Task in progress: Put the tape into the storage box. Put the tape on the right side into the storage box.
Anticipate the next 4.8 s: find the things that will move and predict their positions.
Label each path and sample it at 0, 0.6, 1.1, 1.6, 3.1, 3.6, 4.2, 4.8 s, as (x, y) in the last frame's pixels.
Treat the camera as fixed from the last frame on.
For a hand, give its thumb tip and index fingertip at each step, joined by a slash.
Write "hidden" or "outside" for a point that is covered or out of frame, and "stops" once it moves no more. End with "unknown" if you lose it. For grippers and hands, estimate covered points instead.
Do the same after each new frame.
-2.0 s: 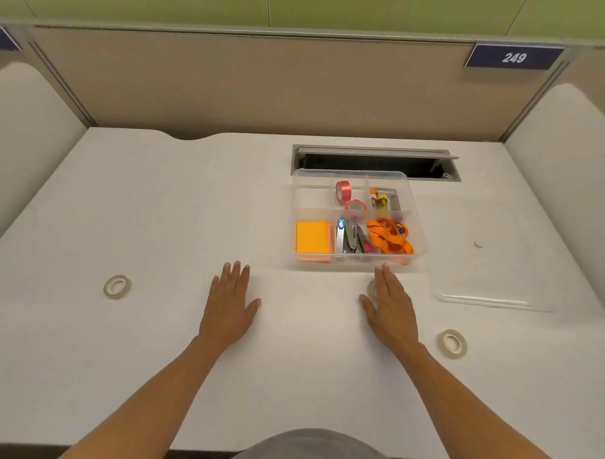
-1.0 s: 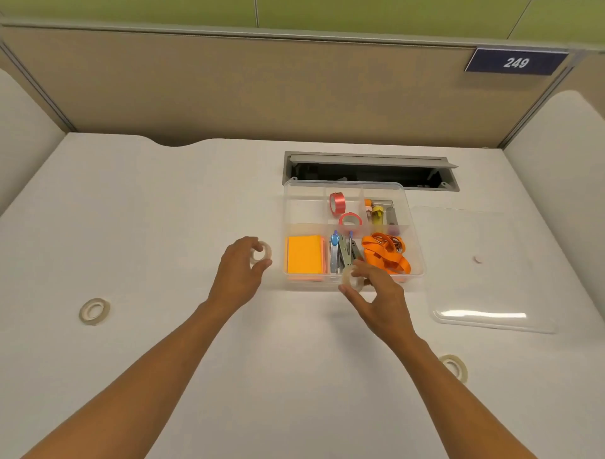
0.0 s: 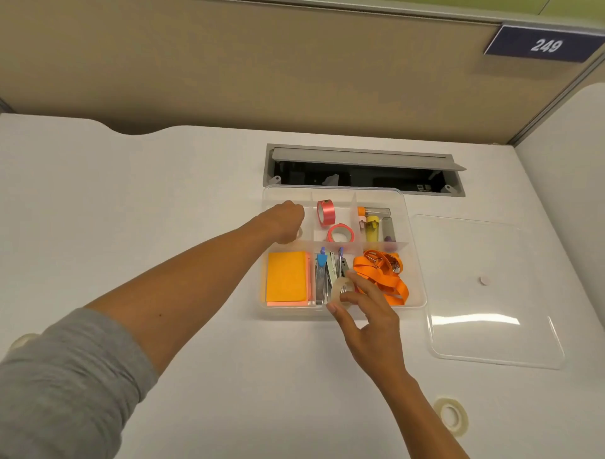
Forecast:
small clear tape roll: (341, 291) (310, 249) (291, 222) (288, 227) stops
whitish tape roll: (450, 416) (450, 416) (450, 416) (450, 416) (450, 416) (450, 416) (437, 405) (356, 313)
left hand: (296, 233)/(295, 228) (273, 205)/(267, 191) (267, 229)/(257, 209) (268, 228)/(258, 208) (246, 210)/(239, 198) (240, 317)/(238, 300) (251, 335)/(242, 306) (243, 312)/(238, 286)
right hand: (330, 307)/(334, 297) (319, 269)/(320, 263) (299, 233)/(294, 219) (294, 236)/(290, 224) (374, 287)/(376, 275) (449, 408)/(473, 400) (454, 415)/(455, 414) (368, 312)/(374, 311)

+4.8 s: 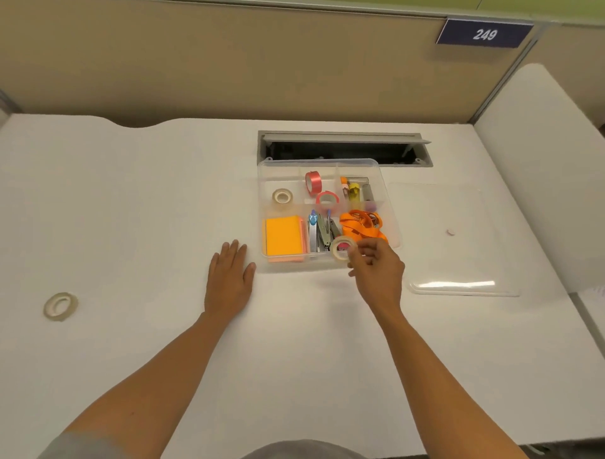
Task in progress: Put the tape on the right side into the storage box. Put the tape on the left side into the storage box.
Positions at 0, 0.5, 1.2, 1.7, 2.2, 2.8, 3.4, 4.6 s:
whitish tape roll: (343, 249) (300, 180) (275, 177) (280, 184) stops
whitish tape roll: (60, 306) (60, 306) (60, 306) (60, 306) (60, 306) (60, 306) (92, 296) (263, 188)
left hand: (248, 265)/(242, 246) (251, 263)/(243, 246) (249, 259)/(239, 242) (252, 261)/(243, 243) (252, 262)/(243, 245) (182, 285)/(164, 270) (119, 304)/(102, 291) (266, 195)/(263, 189)
right hand: (353, 245)/(357, 244) (307, 172)/(308, 172) (280, 176)/(282, 171) (284, 185)/(284, 177) (283, 177)/(283, 174) (322, 301)/(328, 287) (324, 304)/(329, 286) (323, 298)/(333, 274)

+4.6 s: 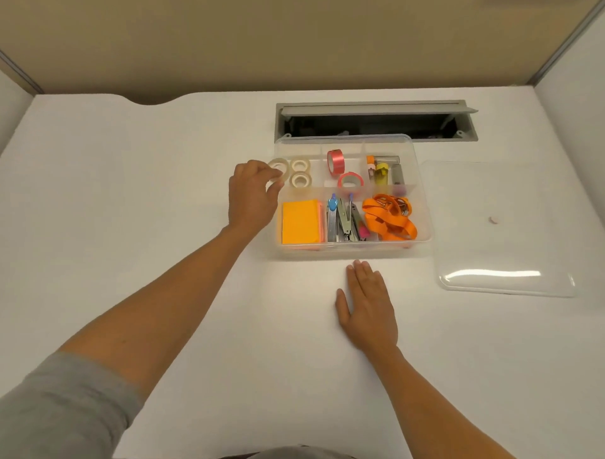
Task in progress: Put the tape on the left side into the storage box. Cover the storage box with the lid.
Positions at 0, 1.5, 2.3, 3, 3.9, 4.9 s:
whitish tape roll: (278, 170) (305, 161) stops
clear plastic lid: (494, 223) (494, 223) (494, 223) (494, 223) (538, 219) (336, 219)
left hand: (280, 179)/(277, 172) (307, 168)/(295, 161) (279, 212)/(268, 206) (278, 224)/(273, 220) (268, 212)/(256, 208) (235, 233)/(246, 231)
right hand: (341, 292)/(353, 265) (340, 291)/(352, 265) (348, 293)/(355, 272) (466, 286)/(464, 299) (498, 266)/(513, 266) (449, 222)/(454, 196)

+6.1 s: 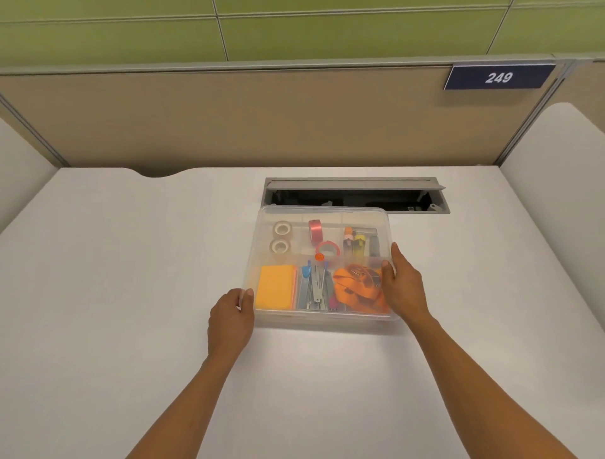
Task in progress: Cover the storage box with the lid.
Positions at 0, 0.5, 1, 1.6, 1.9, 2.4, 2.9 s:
left hand: (246, 289)/(247, 306) (252, 276)/(243, 259) (279, 226)/(264, 206) (283, 233)/(266, 214) (250, 238)/(243, 236) (244, 265)/(253, 279) (244, 265)/(254, 279)
right hand: (386, 261)/(390, 250) (379, 253)/(398, 239) (363, 228)/(381, 210) (365, 233)/(386, 216) (398, 237)/(404, 239) (396, 262)/(391, 279) (397, 263)/(393, 275)

